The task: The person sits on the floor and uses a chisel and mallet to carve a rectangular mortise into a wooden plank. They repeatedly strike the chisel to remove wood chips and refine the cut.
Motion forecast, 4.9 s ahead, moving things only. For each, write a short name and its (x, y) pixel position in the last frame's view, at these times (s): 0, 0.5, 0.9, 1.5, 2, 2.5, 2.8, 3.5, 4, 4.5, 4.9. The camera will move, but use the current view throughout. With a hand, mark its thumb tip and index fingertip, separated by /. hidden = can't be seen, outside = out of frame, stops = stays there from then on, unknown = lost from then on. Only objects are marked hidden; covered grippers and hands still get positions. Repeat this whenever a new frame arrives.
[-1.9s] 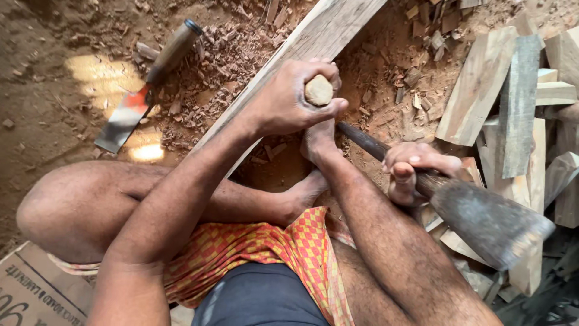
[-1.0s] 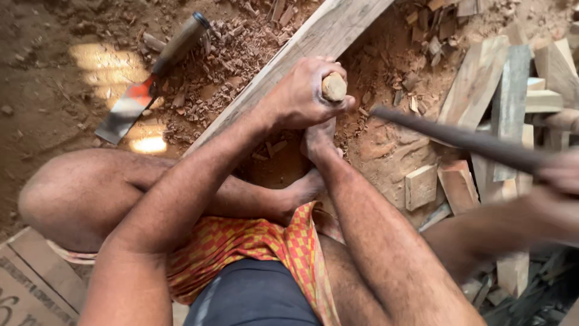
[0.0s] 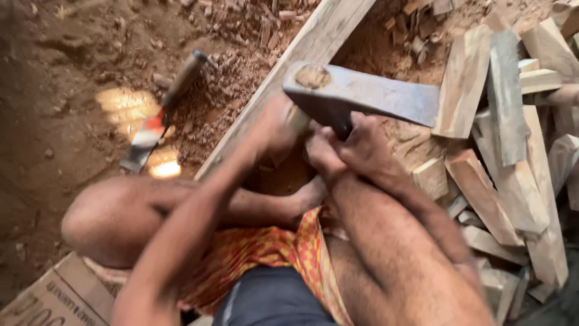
chisel with round wooden handle: (297, 120) (298, 123) (301, 75) (300, 104) (320, 100) (336, 99) (324, 106) (304, 105) (298, 91) (308, 67) (307, 62)
metal adze hammer with dark handle: (344, 100) (423, 158) (428, 173) (457, 185) (473, 185) (482, 175) (515, 121) (529, 32) (366, 127) (421, 151) (394, 148)
left hand: (310, 132)/(307, 122) (334, 112)/(320, 111) (315, 76)/(305, 84) (328, 122)/(308, 112) (346, 114)/(322, 104) (354, 109)/(335, 103) (347, 119)/(331, 106) (318, 118)/(311, 113) (308, 100)/(295, 110) (323, 68)/(312, 80) (338, 62)/(316, 65)
right hand: (315, 105)/(309, 89) (296, 93)/(300, 72) (301, 93)/(300, 78) (311, 101)/(318, 94) (312, 104)/(309, 103) (314, 103)/(309, 101) (316, 103)/(313, 99) (301, 95)/(296, 85) (308, 85)/(301, 74) (364, 96)/(364, 85) (300, 86)/(298, 73)

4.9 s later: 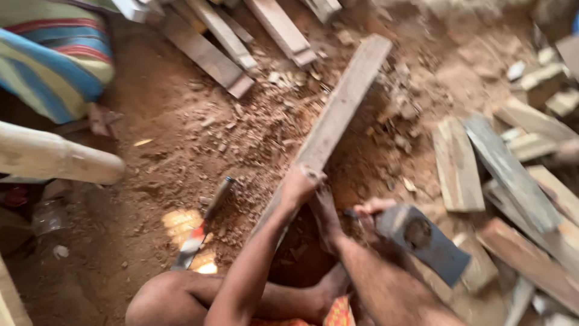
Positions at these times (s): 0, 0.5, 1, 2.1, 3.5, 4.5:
chisel with round wooden handle: (312, 175) (300, 208) (320, 203) (343, 189) (299, 228) (315, 174)
metal adze hammer with dark handle: (412, 234) (466, 253) (497, 265) (509, 253) (346, 208) (410, 234)
left hand: (335, 171)/(321, 175) (322, 219)/(309, 213) (339, 210)/(325, 204) (352, 193)/(344, 184) (315, 236)/(311, 214) (327, 174)/(316, 190)
right hand: (313, 192)/(311, 182) (322, 200)/(317, 187) (326, 206)/(318, 206) (324, 204)/(316, 205) (338, 197)/(331, 189) (315, 197)/(308, 188)

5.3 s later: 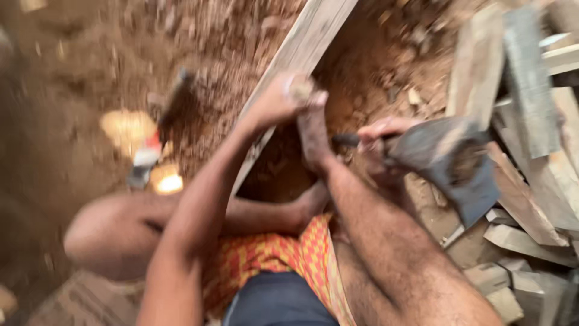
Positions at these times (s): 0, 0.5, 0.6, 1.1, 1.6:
chisel with round wooden handle: (300, 89) (298, 107) (309, 104) (330, 104) (321, 98)
metal adze hammer with dark handle: (434, 156) (476, 162) (488, 161) (502, 162) (537, 105)
left hand: (327, 99)/(308, 97) (324, 120)/(306, 113) (332, 116)/(315, 110) (348, 114)/(337, 110) (340, 112)/(327, 105)
right hand: (313, 97)/(297, 81) (310, 99)/(302, 94) (310, 102)/(302, 99) (304, 106)/(303, 105) (301, 102)/(303, 99)

